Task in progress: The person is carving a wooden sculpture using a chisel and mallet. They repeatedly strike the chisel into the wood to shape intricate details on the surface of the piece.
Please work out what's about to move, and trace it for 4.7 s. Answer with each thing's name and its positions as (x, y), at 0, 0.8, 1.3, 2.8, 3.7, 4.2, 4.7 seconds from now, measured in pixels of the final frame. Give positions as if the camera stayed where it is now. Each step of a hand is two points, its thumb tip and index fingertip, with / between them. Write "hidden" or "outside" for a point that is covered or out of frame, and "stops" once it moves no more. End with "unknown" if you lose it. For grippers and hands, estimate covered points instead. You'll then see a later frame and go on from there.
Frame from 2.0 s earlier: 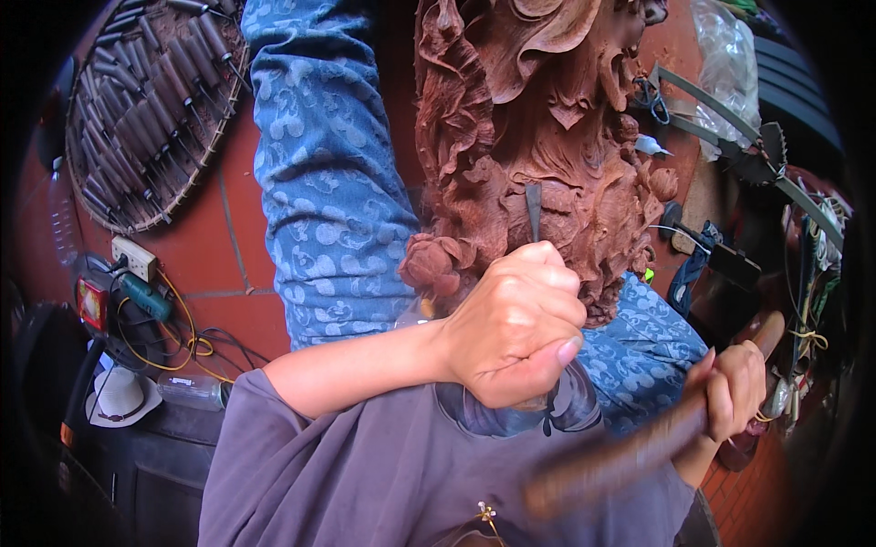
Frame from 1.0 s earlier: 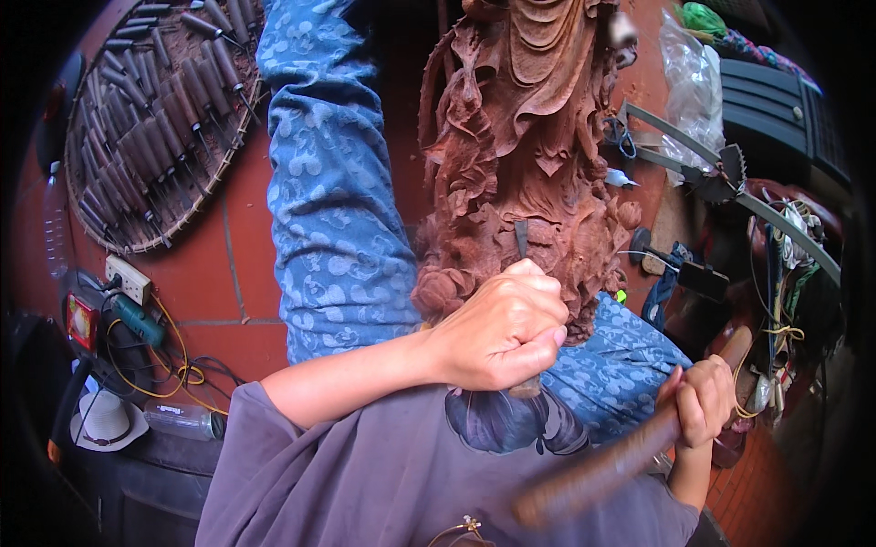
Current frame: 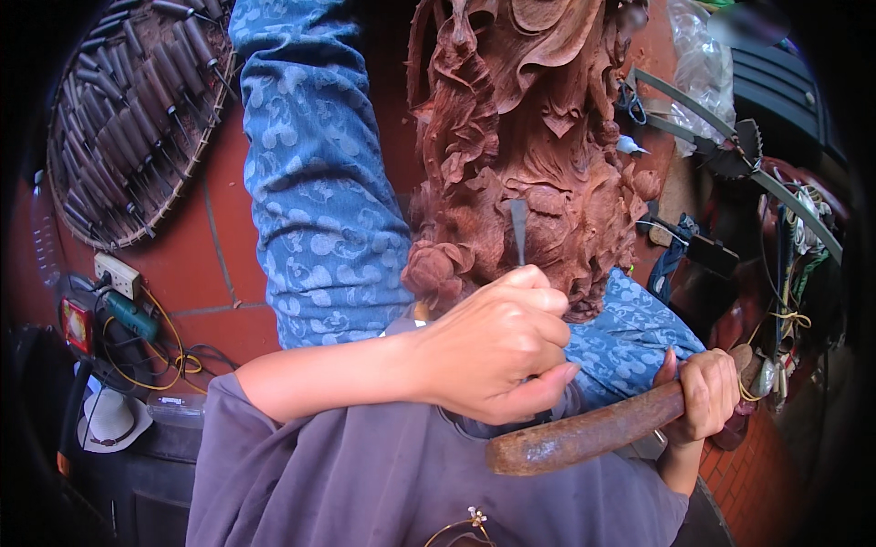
metal carving chisel: (520, 246) (528, 240) (528, 232) (526, 208) (502, 211) (519, 219) (523, 206)
wooden club mallet: (619, 423) (614, 412) (626, 411) (600, 449) (589, 418) (578, 435) (601, 454)
left hand: (560, 377)/(520, 375) (570, 361)/(541, 358) (573, 350)/(535, 353) (553, 325)/(495, 315) (522, 349)/(475, 337) (546, 345)/(493, 333) (557, 321)/(490, 312)
right hand: (674, 349)/(686, 366) (663, 341)/(676, 357) (670, 340)/(686, 356) (644, 395)/(675, 396) (633, 379)/(654, 383) (622, 382)/(647, 390) (637, 379)/(665, 383)

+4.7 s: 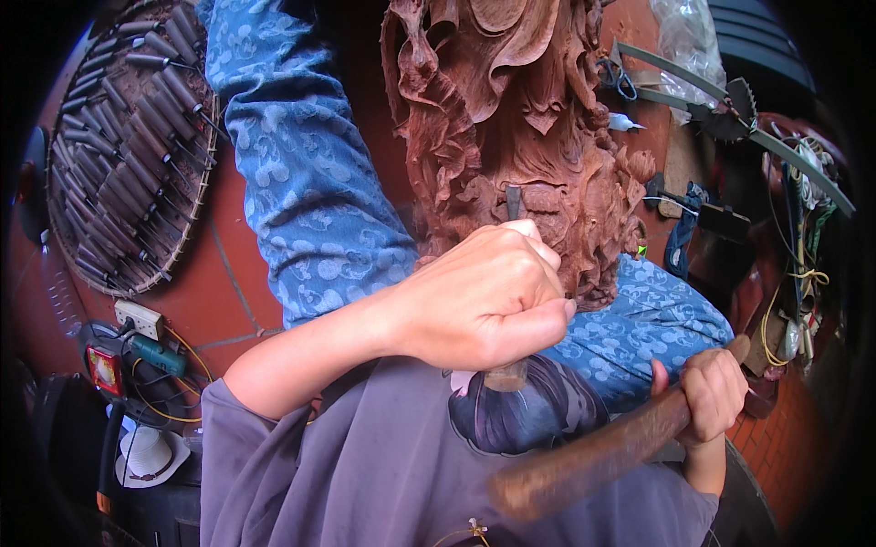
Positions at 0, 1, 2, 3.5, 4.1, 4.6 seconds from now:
metal carving chisel: (513, 211) (600, 245) (568, 186) (562, 223) (549, 209) (547, 202)
wooden club mallet: (623, 443) (799, 295) (787, 201) (770, 279) (769, 329) (790, 318)
left hand: (560, 321)/(494, 319) (756, 321)/(692, 309) (713, 135)/(685, 170) (683, 304)/(646, 296) (693, 254)/(655, 269) (699, 212)/(663, 243)
right hand: (654, 364)/(681, 366) (746, 257)/(769, 244) (729, 240)/(745, 212) (708, 245)/(724, 244) (757, 242)/(762, 253) (708, 232)/(716, 241)

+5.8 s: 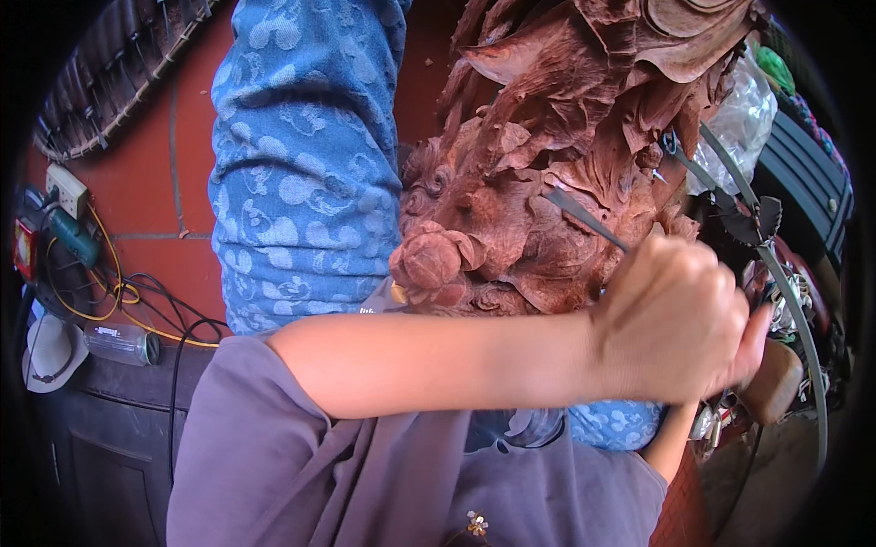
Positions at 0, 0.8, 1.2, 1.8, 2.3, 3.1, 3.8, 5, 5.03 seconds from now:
metal carving chisel: (602, 230) (602, 215) (600, 213) (599, 218) (592, 200) (599, 219) (584, 196) (586, 237) (583, 229)
wooden club mallet: (769, 379) (760, 355) (751, 392) (763, 372) (760, 375) (762, 364) (760, 369) (730, 375) (732, 371)
left hand: (752, 326)/(706, 332) (745, 286)/(696, 303) (743, 275)/(694, 299) (743, 294)/(699, 305) (768, 238)/(717, 273) (755, 283)/(702, 304) (758, 223)/(701, 262) (624, 382)/(598, 360) (625, 378)/(598, 356)
right hand: (692, 315)/(712, 312) (690, 318)/(722, 304) (682, 327)/(719, 307) (693, 313)/(720, 298) (703, 327)/(732, 315) (688, 332)/(714, 305) (707, 315)/(713, 317) (681, 324)/(695, 329) (681, 322)/(695, 327)

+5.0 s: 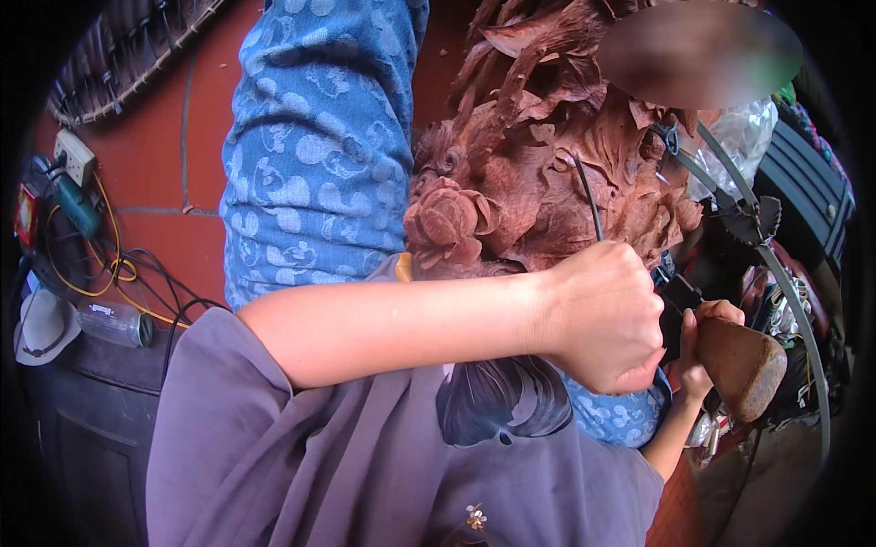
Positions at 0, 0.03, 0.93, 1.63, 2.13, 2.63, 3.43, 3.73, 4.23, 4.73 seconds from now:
metal carving chisel: (594, 212) (591, 204) (595, 196) (587, 187) (580, 199) (579, 198) (599, 199) (587, 193) (576, 187) (580, 189)
wooden club mallet: (736, 361) (738, 356) (665, 389) (657, 376) (660, 389) (648, 384) (687, 395) (663, 389) (650, 393) (663, 395)
left hand: (635, 358)/(607, 336) (635, 354)/(608, 332) (643, 335)/(618, 315) (643, 325)/(623, 308) (630, 344)/(614, 325) (622, 345)/(606, 324) (665, 332)/(644, 318) (642, 335)/(626, 318) (620, 334)/(604, 317) (647, 331)/(638, 313)
right hand: (686, 310)/(700, 314) (686, 308)/(700, 313) (669, 308)/(703, 321) (682, 303)/(707, 324) (674, 306)/(707, 323) (667, 307)/(695, 323) (690, 298)/(714, 316) (682, 301)/(709, 318) (681, 311)/(705, 331) (690, 302)/(711, 324)

